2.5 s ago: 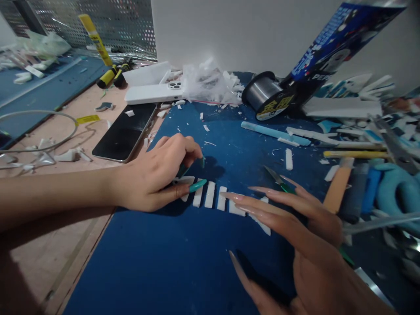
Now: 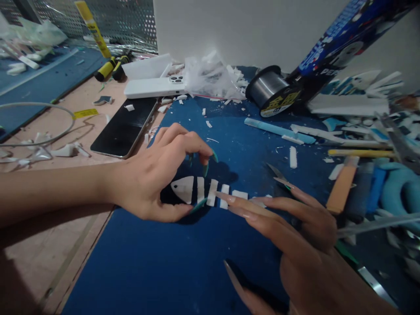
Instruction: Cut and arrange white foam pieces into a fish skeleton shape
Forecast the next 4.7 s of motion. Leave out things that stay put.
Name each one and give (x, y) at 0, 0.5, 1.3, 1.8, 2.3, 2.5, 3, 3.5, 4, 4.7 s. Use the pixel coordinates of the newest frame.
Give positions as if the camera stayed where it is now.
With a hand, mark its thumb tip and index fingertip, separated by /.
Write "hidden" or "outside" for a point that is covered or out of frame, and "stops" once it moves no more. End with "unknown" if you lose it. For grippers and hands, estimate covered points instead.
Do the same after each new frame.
left hand: (193, 201)/(213, 161) (196, 202)/(212, 159) (187, 202)/(214, 163) (185, 203)/(219, 165) (183, 198)/(217, 166) (183, 196)/(215, 168) (182, 196)/(211, 166) (186, 207)/(217, 171) (185, 214)/(220, 176) (181, 215)/(217, 179)
right hand: (242, 254)/(235, 217) (240, 254)/(234, 217) (248, 254)/(246, 214) (277, 237)/(296, 193) (273, 236)/(284, 198) (274, 237)/(285, 198) (281, 249)/(301, 216) (265, 238)/(279, 209) (268, 236)/(282, 202) (277, 238)/(286, 200)

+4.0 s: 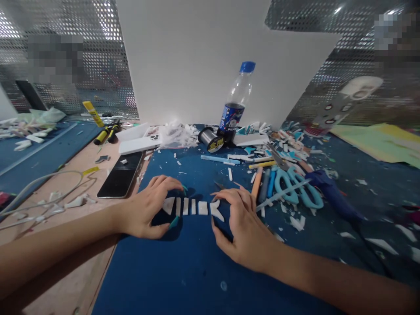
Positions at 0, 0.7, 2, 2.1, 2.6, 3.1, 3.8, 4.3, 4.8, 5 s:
black spool of fishing line: (211, 140) (211, 140) (200, 106) (201, 103) (211, 99) (202, 98) (203, 114) (195, 142) (193, 153) (195, 153)
left hand: (169, 222)/(184, 192) (167, 224)/(183, 194) (205, 99)/(204, 104) (204, 91)/(205, 101) (203, 85)/(213, 93) (196, 82)/(203, 96) (202, 110)/(202, 111) (193, 154)/(206, 133) (200, 164)/(203, 147) (211, 152)/(211, 136)
right hand: (217, 222)/(215, 198) (221, 221)/(216, 197) (247, 78)/(242, 100) (244, 64)/(229, 91) (238, 86)/(206, 135) (229, 95)/(230, 131) (290, 47)/(270, 93) (262, 72)/(255, 99) (234, 82)/(233, 115) (234, 79)/(231, 111)

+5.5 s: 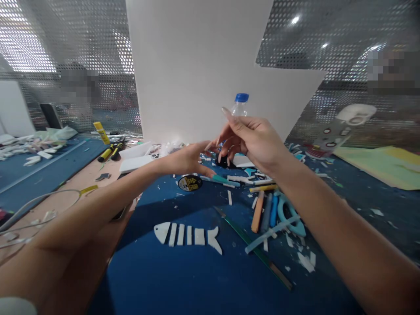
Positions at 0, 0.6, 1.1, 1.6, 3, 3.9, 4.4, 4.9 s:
black spool of fishing line: (190, 180) (190, 180) (190, 180) (190, 180) (195, 175) (197, 180) (196, 183) (191, 192)
left hand: (218, 174)/(223, 153) (237, 172)/(217, 183) (199, 130)/(197, 151) (206, 129)/(209, 139) (183, 125)/(180, 135) (205, 152)/(204, 155) (194, 150)/(198, 158) (202, 144)/(202, 152)
right hand: (225, 107)/(222, 139) (217, 113)/(218, 142) (223, 114)/(225, 139) (202, 145)/(216, 169) (213, 137)/(221, 154) (226, 135)/(237, 142) (227, 129)/(231, 138) (212, 137)/(208, 141)

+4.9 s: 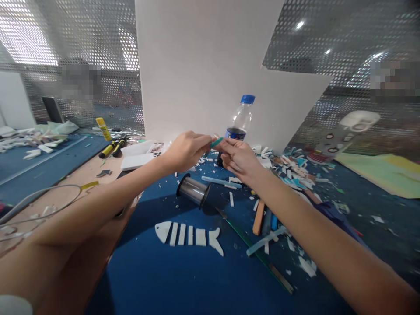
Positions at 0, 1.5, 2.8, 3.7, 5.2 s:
black spool of fishing line: (194, 192) (184, 204) stops
left hand: (207, 144)/(206, 152) (213, 144)/(211, 139) (199, 138)/(201, 127) (202, 128)/(197, 143) (170, 94)/(177, 111)
right hand: (216, 137)/(213, 142) (214, 138)/(216, 145) (209, 141)/(210, 153) (215, 136)/(214, 146) (200, 167)/(209, 171)

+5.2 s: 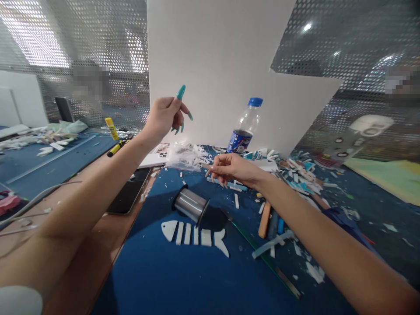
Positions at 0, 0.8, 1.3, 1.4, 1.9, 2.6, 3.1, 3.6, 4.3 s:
black spool of fishing line: (191, 205) (203, 199) (214, 189) stops
left hand: (179, 97)/(186, 113) (182, 87)/(178, 110) (189, 103)/(189, 121) (193, 105)/(193, 123) (191, 103)/(195, 120) (177, 119)/(177, 129) (199, 154)/(189, 162) (212, 129)/(208, 143) (235, 139)/(227, 137)
right hand: (207, 168)/(216, 172) (222, 158)/(219, 159) (230, 168)/(234, 161) (224, 169)/(221, 151) (219, 146)/(219, 141) (235, 135)/(243, 156) (226, 138)/(220, 126) (212, 159)/(207, 172) (241, 121)/(230, 143)

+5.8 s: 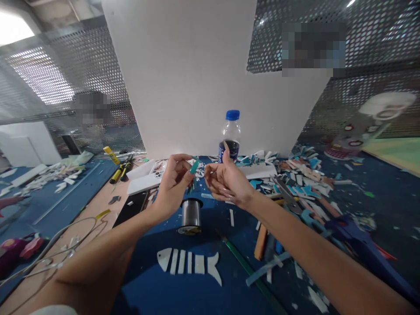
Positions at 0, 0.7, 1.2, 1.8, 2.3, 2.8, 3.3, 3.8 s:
left hand: (196, 168)/(191, 160) (187, 160)/(178, 155) (187, 161)/(179, 157) (185, 160)/(182, 155) (187, 167)/(187, 158) (184, 163)/(183, 155) (184, 161)/(191, 155) (191, 167)/(191, 175)
right hand: (223, 143)/(207, 178) (230, 152)/(206, 158) (194, 188)/(183, 176) (216, 148)/(211, 160) (208, 157)/(211, 164) (199, 163)/(199, 174) (200, 166)/(201, 178) (198, 165)/(202, 178)

